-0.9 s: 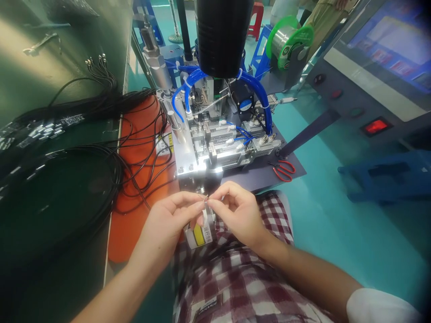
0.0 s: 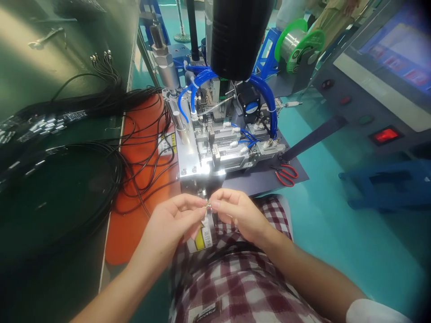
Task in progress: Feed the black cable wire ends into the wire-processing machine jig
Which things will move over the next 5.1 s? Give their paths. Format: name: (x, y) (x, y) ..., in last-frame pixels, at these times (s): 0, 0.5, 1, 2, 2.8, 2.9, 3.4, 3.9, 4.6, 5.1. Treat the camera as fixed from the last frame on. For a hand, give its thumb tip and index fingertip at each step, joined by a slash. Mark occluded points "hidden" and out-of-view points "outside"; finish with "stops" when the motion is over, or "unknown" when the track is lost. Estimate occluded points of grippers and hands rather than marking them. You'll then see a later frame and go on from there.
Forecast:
black cable with stripped wire ends: (207, 206) (206, 207) (210, 215) (208, 212) (209, 213) (209, 212) (211, 217) (210, 213) (207, 208) (207, 209)
left hand: (210, 207)/(206, 209) (208, 208)/(202, 206) (214, 219)/(210, 217) (212, 211)/(203, 221) (210, 215)/(203, 222) (210, 214)/(203, 222) (213, 218)/(204, 227) (212, 214)/(204, 223) (209, 208)/(201, 218) (210, 209)/(201, 219)
right hand: (208, 202)/(213, 207) (209, 206)/(211, 212) (211, 209)/(214, 214) (206, 208)/(214, 212) (206, 209)/(214, 212) (207, 207)/(214, 213) (207, 209)/(211, 213) (207, 212)/(215, 214) (207, 205)/(213, 210) (206, 204)/(208, 208)

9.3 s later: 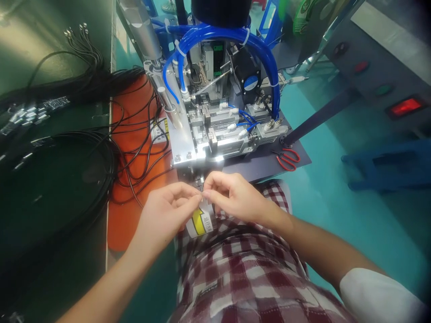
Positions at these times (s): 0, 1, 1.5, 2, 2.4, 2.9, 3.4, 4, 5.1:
black cable with stripped wire ends: (202, 195) (201, 180) stops
left hand: (206, 198)/(199, 204) (190, 185)/(198, 182) (187, 186)/(198, 183) (190, 186)/(198, 183) (188, 189)/(198, 183) stops
right hand: (205, 195)/(209, 198) (202, 179)/(209, 183) (202, 179)/(209, 182) (202, 180)/(208, 182) (201, 176)/(207, 182) (201, 175)/(207, 182) (202, 173)/(209, 183) (202, 173)/(208, 183) (203, 177)/(207, 183)

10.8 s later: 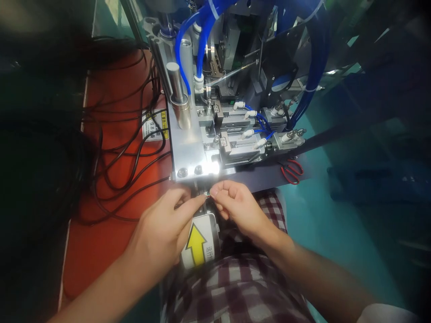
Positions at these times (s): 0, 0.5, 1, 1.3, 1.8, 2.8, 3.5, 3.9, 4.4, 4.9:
left hand: (186, 209)/(202, 198) (188, 209)/(203, 199) (186, 208)/(202, 199) (189, 206)/(202, 197) (187, 207)/(203, 198) (180, 207)/(200, 200) (183, 205)/(198, 201) (177, 208)/(194, 201) (180, 207)/(196, 200) (180, 205)/(187, 200)
right hand: (209, 189)/(214, 199) (208, 189)/(215, 197) (209, 193)/(213, 200) (207, 191)/(210, 198) (210, 190)/(215, 201) (212, 189)/(216, 201) (213, 189)/(216, 200) (212, 188)/(216, 200) (219, 183)/(219, 199) (219, 182)/(217, 197)

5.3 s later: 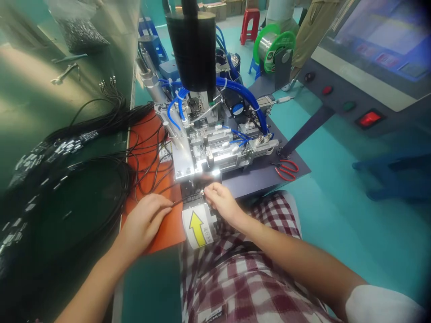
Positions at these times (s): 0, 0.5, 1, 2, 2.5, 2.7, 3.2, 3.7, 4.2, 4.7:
black cable with stripped wire ends: (183, 200) (183, 200) (182, 200) (173, 206) (166, 190) (167, 192) (165, 193) (160, 192) stops
black cable with stripped wire ends: hidden hidden hidden hidden hidden hidden hidden (92, 234) (161, 223) (196, 202)
left hand: (167, 209)/(172, 207) (165, 207)/(174, 207) (167, 210)/(170, 206) (162, 219)/(170, 203) (157, 207)/(165, 191) (155, 209)/(164, 190) (152, 215)/(160, 196) (81, 261)/(112, 240) (144, 224)/(157, 224) (192, 212)/(199, 206)
right hand: (203, 188)/(209, 196) (205, 187)/(213, 197) (205, 187)/(211, 197) (235, 190)/(235, 199) (240, 205)/(243, 215) (241, 210)/(244, 221) (244, 212)/(248, 220) (256, 198)/(259, 206) (194, 267)/(173, 251) (199, 213)/(202, 202)

